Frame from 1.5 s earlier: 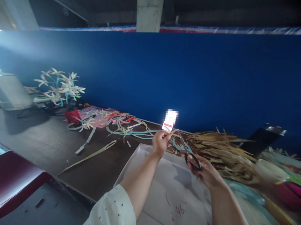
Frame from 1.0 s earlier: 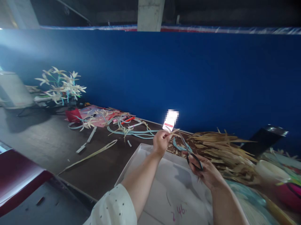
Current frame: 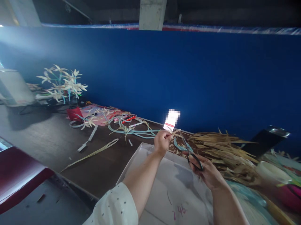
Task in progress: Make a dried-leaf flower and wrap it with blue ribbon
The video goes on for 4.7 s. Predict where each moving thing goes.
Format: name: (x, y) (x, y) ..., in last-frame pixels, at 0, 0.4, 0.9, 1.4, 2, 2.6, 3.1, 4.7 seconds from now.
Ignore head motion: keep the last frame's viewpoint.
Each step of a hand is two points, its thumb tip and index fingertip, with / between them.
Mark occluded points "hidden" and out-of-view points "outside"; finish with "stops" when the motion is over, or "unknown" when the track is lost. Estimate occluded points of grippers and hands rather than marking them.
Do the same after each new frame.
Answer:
black-handled scissors: (193, 157) (194, 156) (192, 155) (188, 153) (189, 152) (189, 152) (196, 152) hidden
left hand: (172, 135)/(172, 135) (172, 135)/(172, 136) (173, 135)/(172, 135) (176, 137)/(174, 137) (177, 139)/(175, 139) (177, 140)/(176, 140) (176, 137)/(175, 138) (175, 137)/(174, 137)
right hand: (190, 156)/(184, 155) (190, 156)/(185, 154) (190, 153)/(185, 152) (185, 152)/(180, 150) (186, 151)/(181, 149) (185, 151)/(182, 148) (190, 151)/(193, 148) unknown

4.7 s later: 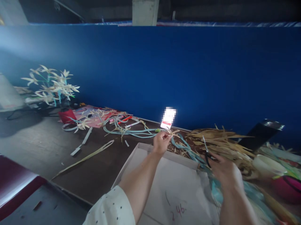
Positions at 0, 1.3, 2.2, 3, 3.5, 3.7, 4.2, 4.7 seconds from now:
small dried-leaf flower: (173, 133) (174, 134) (179, 138) (179, 137) (179, 136) (179, 136) (179, 136) (185, 140)
left hand: (172, 135)/(171, 136) (173, 136)/(172, 137) (178, 140)/(178, 139) (180, 139)/(177, 139) (181, 139)/(178, 139) (181, 139)/(177, 138) (181, 139)/(177, 139) (189, 144)/(184, 143)

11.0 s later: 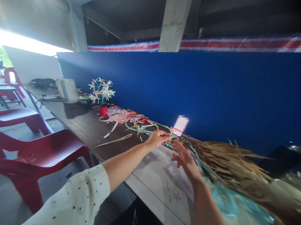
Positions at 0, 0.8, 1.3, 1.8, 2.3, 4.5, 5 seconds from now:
small dried-leaf flower: (171, 134) (153, 124) (130, 124) (127, 123) (130, 124) (129, 128) (129, 128)
left hand: (172, 137)/(171, 137) (154, 129)/(153, 130) (132, 125)/(130, 126) (128, 126)/(127, 126) (129, 124)/(128, 125) (134, 93)/(140, 92) (173, 152)/(178, 155)
right hand: (176, 153)/(177, 142) (207, 151)/(204, 156) (202, 150)/(199, 153) (200, 150)/(198, 153) (199, 149)/(197, 152) unknown

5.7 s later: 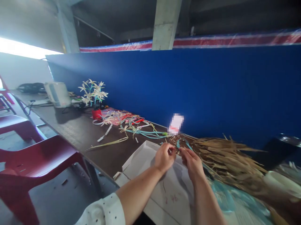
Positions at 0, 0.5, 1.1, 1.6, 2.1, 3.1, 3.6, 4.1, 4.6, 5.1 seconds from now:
right hand: (182, 148)/(180, 150) (177, 152)/(177, 156) (180, 149)/(180, 155) (188, 148)/(187, 150) (183, 150)/(182, 145) (178, 154)/(177, 156) (177, 153)/(176, 155) (180, 150)/(177, 152) (178, 151)/(178, 155) (180, 150)/(179, 151)

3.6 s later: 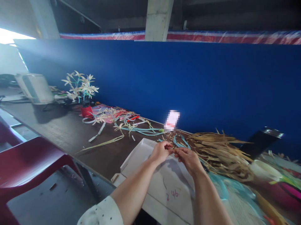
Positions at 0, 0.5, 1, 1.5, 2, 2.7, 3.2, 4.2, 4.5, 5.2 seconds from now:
greenish dried leaf strip: hidden hidden hidden hidden hidden hidden hidden (162, 130) (176, 130) (176, 142)
left hand: (176, 151)/(173, 147) (176, 148)/(173, 147) (177, 150)/(174, 149) (176, 146)/(173, 147) (176, 145)/(173, 148) (121, 129)/(121, 130) (108, 140)/(110, 140) (160, 132)/(159, 133) (174, 137)/(173, 139) (173, 145)/(173, 146)
right hand: (176, 149)/(174, 151) (179, 147)/(176, 148) (177, 147)/(176, 151) (179, 146)/(177, 147) (179, 147)/(179, 148) (177, 147)/(176, 148) (176, 147)/(175, 146) (177, 147)/(176, 147) (178, 146)/(177, 144) (175, 146)/(174, 148)

